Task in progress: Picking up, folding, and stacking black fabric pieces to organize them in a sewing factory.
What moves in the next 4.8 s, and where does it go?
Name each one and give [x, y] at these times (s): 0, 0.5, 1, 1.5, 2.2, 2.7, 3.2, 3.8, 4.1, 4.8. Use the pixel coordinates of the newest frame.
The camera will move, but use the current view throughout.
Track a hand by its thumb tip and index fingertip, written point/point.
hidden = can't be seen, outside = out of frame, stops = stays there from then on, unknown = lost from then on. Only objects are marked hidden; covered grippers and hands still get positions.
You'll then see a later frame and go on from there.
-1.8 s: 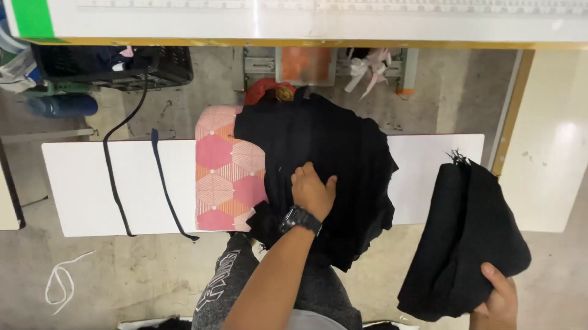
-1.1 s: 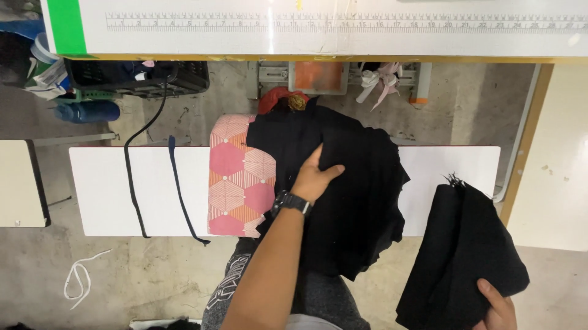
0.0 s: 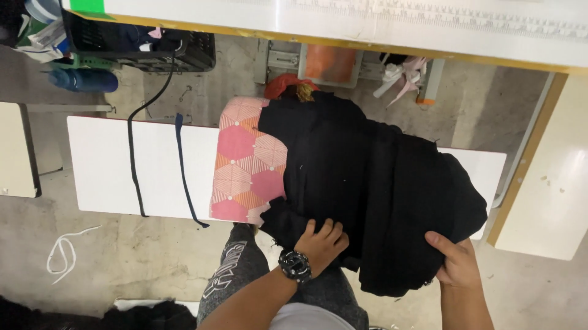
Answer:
folded black fabric pieces: [420, 214] [473, 237] [485, 275] [481, 273] [432, 237] [398, 224] [356, 214] [87, 197] [124, 168] [114, 158]
long black fabric strips: hidden hidden [333, 95] [284, 67] [86, 151] outside [123, 142] stops
navy fabric tie: [184, 174] [184, 174] [184, 174] [184, 174] [184, 174] [184, 174] [184, 174] [184, 174] [184, 120] [179, 127]
left hand: [332, 244]/[343, 235] [341, 244]/[341, 241] [362, 137]/[356, 115] [275, 104]/[272, 69] unknown
right hand: [429, 234]/[434, 202] [477, 252]/[491, 221] [478, 278]/[492, 255] [475, 275]/[493, 251] [460, 236]/[475, 212] [443, 222]/[435, 224] [408, 222]/[421, 192] [188, 208]/[180, 181] [190, 182]/[187, 164] [206, 116]/[210, 115]

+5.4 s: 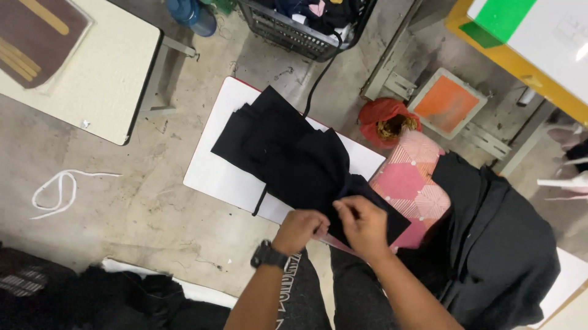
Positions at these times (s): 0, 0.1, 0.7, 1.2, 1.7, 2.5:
navy fabric tie: [345, 187] [341, 187] [344, 186] [330, 193] [325, 190] [341, 202]
left hand: [324, 227]/[331, 226] [339, 193]/[329, 209] [339, 194]/[336, 199] [323, 208]/[322, 217] [323, 200]/[320, 195] [330, 215]/[322, 225]
right hand: [338, 201]/[339, 202] [324, 210]/[321, 211] [337, 209]/[332, 201] [330, 198]/[323, 200] [325, 188]/[325, 189] [345, 204]/[348, 214]

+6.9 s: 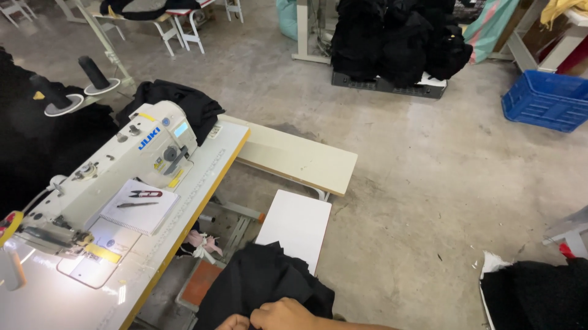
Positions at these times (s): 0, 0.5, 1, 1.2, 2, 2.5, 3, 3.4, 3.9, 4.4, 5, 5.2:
folded black fabric pieces: [262, 286] [263, 285] [256, 293] [256, 312] outside [229, 288] [270, 257] [303, 216] [317, 145] [311, 168] stops
navy fabric tie: hidden hidden hidden hidden outside [190, 254] [255, 214] [284, 161] [308, 117] hidden hidden hidden
right hand: outside/[265, 329] [232, 319]/outside outside outside [244, 314]/[248, 318] [258, 270]/[256, 243] [299, 242]/[289, 236] [311, 198]/[311, 198] [308, 164]/[310, 158] [324, 218]/[326, 217] [282, 260]/[274, 251] [310, 295]/[296, 292]

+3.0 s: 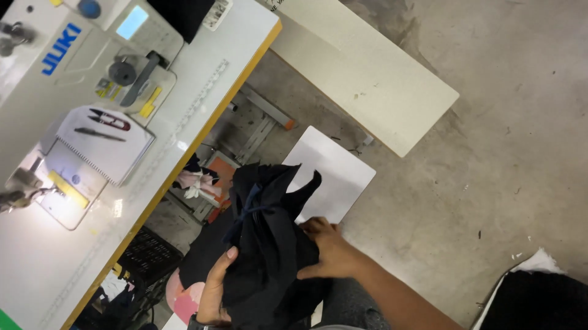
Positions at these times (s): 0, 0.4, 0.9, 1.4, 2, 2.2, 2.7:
folded black fabric pieces: [266, 240] [326, 195] [401, 53] [374, 84] stops
navy fabric tie: [248, 211] [320, 122] [406, 16] hidden hidden hidden [313, 120]
left hand: [239, 246]/[258, 239] [304, 158]/[297, 163] [337, 92]/[324, 64] [239, 300]/[228, 297] [275, 310]/[270, 281] outside/[276, 319] [268, 324]/[259, 294]
right hand: [297, 279]/[292, 242] [339, 213]/[341, 205] [365, 116]/[374, 99] [361, 176]/[365, 173] [280, 247]/[276, 228] [304, 284]/[291, 269] [310, 261]/[317, 243]

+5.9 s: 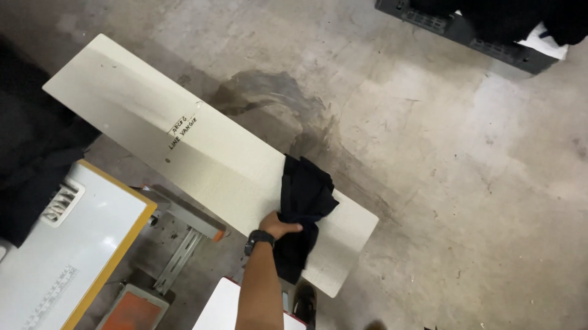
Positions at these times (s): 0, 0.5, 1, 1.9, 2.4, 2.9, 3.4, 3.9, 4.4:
folded black fabric pieces: [301, 211] [422, 291] outside outside outside outside outside outside outside
navy fabric tie: [303, 218] [467, 326] outside outside hidden hidden hidden hidden hidden
small black fabric piece: hidden [470, 248] [499, 240] [573, 217] [539, 257] hidden hidden hidden hidden
left hand: [305, 228]/[288, 215] [389, 287]/[361, 255] outside/[432, 292] [469, 312]/[414, 281] [502, 304]/[442, 268] [469, 287]/[417, 265] [500, 317]/[454, 293] [524, 319]/[465, 300] [475, 327]/[421, 310]

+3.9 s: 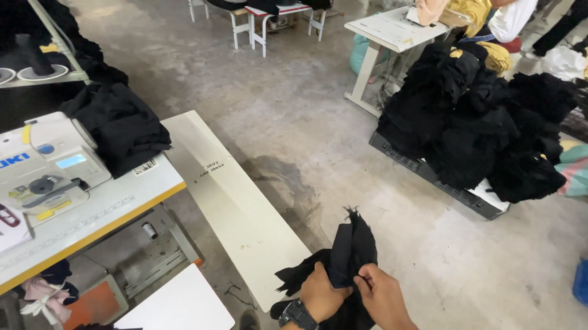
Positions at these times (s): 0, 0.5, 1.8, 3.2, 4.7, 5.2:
folded black fabric pieces: [347, 261] [317, 249] [234, 305] [226, 305] [212, 322] outside
navy fabric tie: hidden [310, 270] hidden [227, 295] outside outside
left hand: [352, 287]/[328, 278] [318, 272]/[295, 262] [238, 319]/[226, 321] [224, 302]/[218, 294] unknown
right hand: [357, 279]/[361, 281] [326, 275]/[319, 256] [245, 313]/[247, 308] [236, 309]/[237, 301] [217, 279]/[220, 270] outside

